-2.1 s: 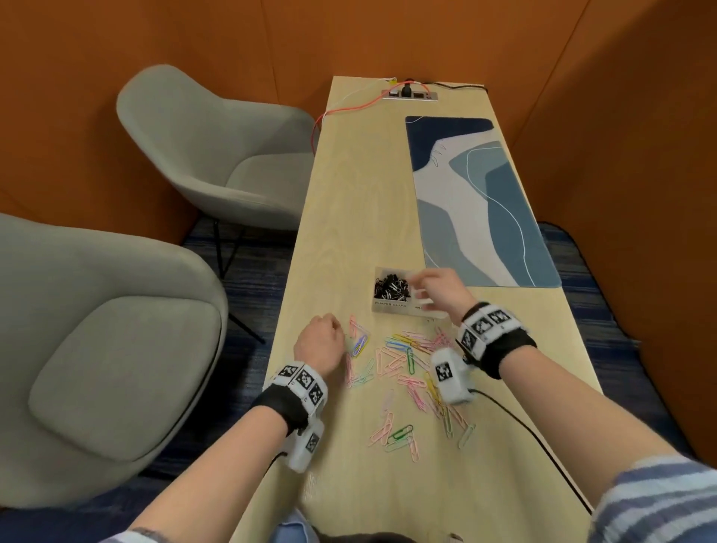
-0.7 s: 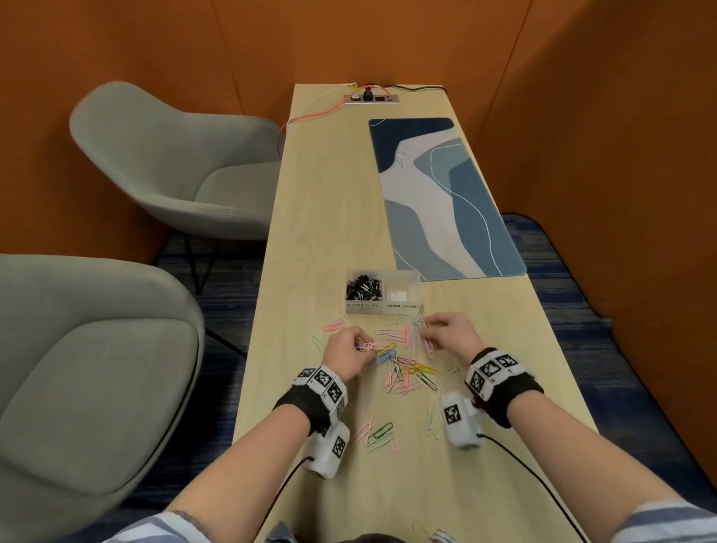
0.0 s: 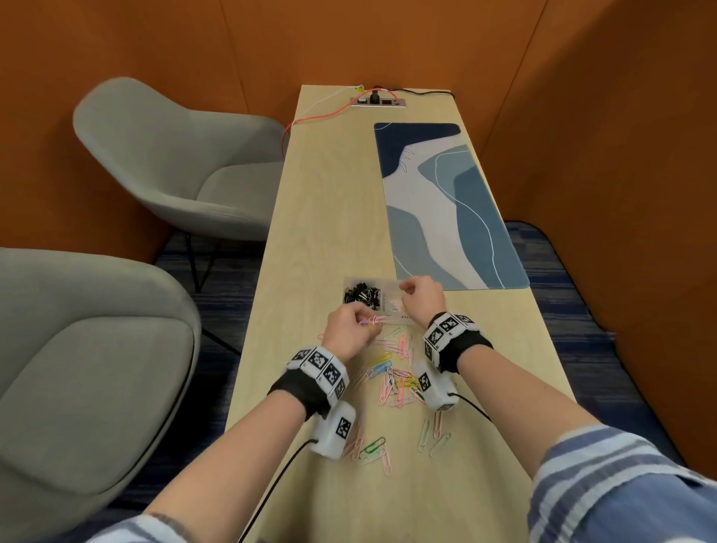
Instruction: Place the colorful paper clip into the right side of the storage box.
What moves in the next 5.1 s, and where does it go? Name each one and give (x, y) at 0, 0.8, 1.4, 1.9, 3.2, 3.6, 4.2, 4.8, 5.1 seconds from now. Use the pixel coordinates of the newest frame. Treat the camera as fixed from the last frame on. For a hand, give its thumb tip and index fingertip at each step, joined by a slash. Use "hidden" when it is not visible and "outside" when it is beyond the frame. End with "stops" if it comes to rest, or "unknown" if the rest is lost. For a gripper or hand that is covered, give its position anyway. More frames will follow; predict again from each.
bunch of colorful paper clips: (394, 375) (395, 381) (371, 396) (381, 404) stops
left hand: (377, 330)/(376, 322) (373, 287)/(384, 284) (362, 368)/(352, 334) (340, 374)/(349, 367) (389, 315)/(389, 305) (390, 281)/(400, 282) (350, 343)/(354, 346) (331, 364)/(334, 365) (367, 424)/(331, 386)
right hand: (413, 297)/(401, 287) (413, 398)/(424, 386) (375, 414)/(381, 361) (406, 388)/(403, 382) (432, 328)/(420, 315) (397, 324)/(397, 324) (411, 306)/(403, 310) (404, 306)/(402, 308) (416, 387)/(433, 370)

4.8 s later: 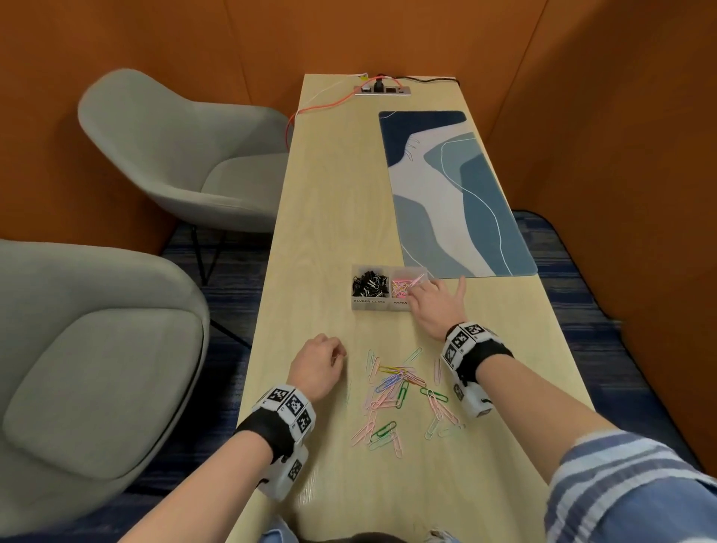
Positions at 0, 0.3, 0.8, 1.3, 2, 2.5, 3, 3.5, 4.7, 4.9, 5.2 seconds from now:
bunch of colorful paper clips: (395, 386) (395, 386) (406, 384) (402, 365) (399, 358) (399, 358) (399, 358) (382, 370) (438, 349) (439, 325) (418, 280)
large green paper clip: (384, 430) (384, 430) (384, 430) (384, 430) (384, 430) (384, 430) (384, 430) (385, 372) (435, 331) (436, 307) hidden
large green paper clip: (402, 394) (402, 394) (402, 394) (409, 371) (418, 378) stops
left hand: (342, 351)/(345, 352) (379, 409)/(342, 372) (384, 386)/(381, 364) (379, 363)/(383, 350) (401, 309)/(392, 303) (406, 275)/(403, 276) (351, 332)/(347, 324) (367, 372)/(368, 349) (407, 285)/(405, 282) (395, 277)/(398, 276) (351, 304)/(360, 303)
right hand: (413, 293)/(411, 295) (427, 372)/(442, 356) (419, 421)/(436, 367) (419, 368)/(417, 352) (425, 372)/(428, 372) (442, 337)/(443, 338) (420, 284)/(417, 280) (389, 382)/(386, 347) (434, 355)/(433, 346) (439, 331)/(438, 323) (428, 291)/(420, 288)

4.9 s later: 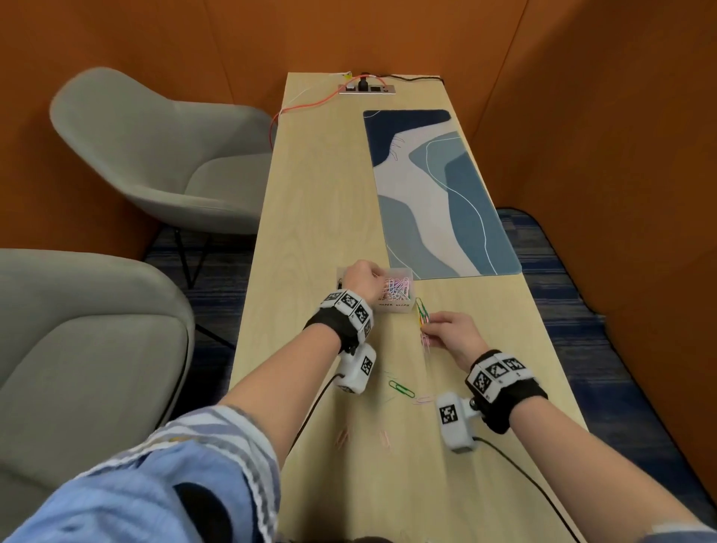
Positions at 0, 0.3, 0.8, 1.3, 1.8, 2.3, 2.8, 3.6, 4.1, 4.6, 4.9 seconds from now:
bunch of colorful paper clips: (423, 327) (403, 282) (393, 289) stops
large green paper clip: (401, 389) (401, 389) (401, 389) (401, 389) (401, 389) (401, 389) (401, 389) (401, 389) (401, 389) (394, 436) (395, 417)
left hand: (380, 280)/(383, 278) (336, 308)/(345, 306) (351, 387)/(350, 361) (330, 373)/(347, 367) (324, 372)/(337, 364) (365, 410)/(344, 398) (344, 406)/(342, 400) (359, 375)/(372, 376) (376, 374)/(370, 395) (370, 399)/(362, 379) (370, 382)/(367, 379)
right hand: (424, 333)/(423, 325) (413, 292)/(405, 290) (405, 314)/(392, 312) (400, 396)/(389, 381) (403, 384)/(383, 374) (398, 381)/(387, 379) (439, 395)/(451, 415) (423, 408)/(427, 423) (394, 483)/(427, 485) (396, 426)/(408, 417) (392, 418)/(401, 409)

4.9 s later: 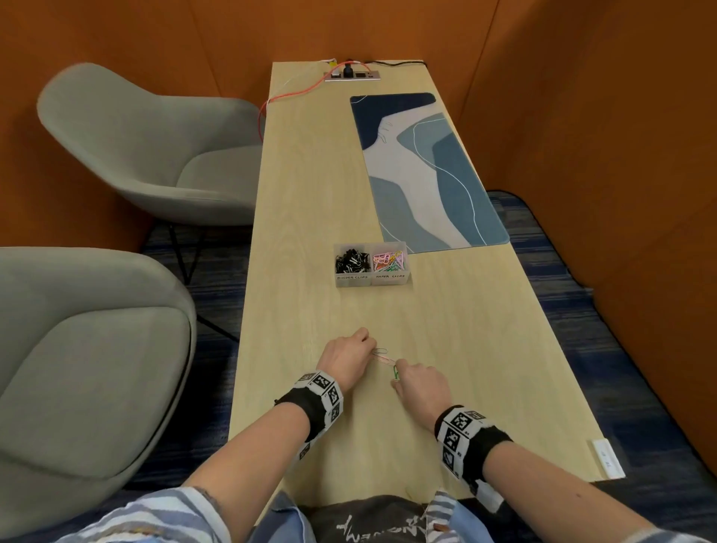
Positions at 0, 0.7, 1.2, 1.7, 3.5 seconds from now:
large green paper clip: (397, 373) (418, 384) (412, 375) hidden (423, 262)
left hand: (371, 348)/(368, 346) (335, 346)/(340, 338) (389, 355)/(367, 355) (389, 366)/(379, 356) (376, 226)/(379, 238)
right hand: (394, 378)/(402, 370) (423, 368)/(427, 356) (424, 375)/(423, 371) (409, 383)/(418, 384) (418, 254)/(406, 250)

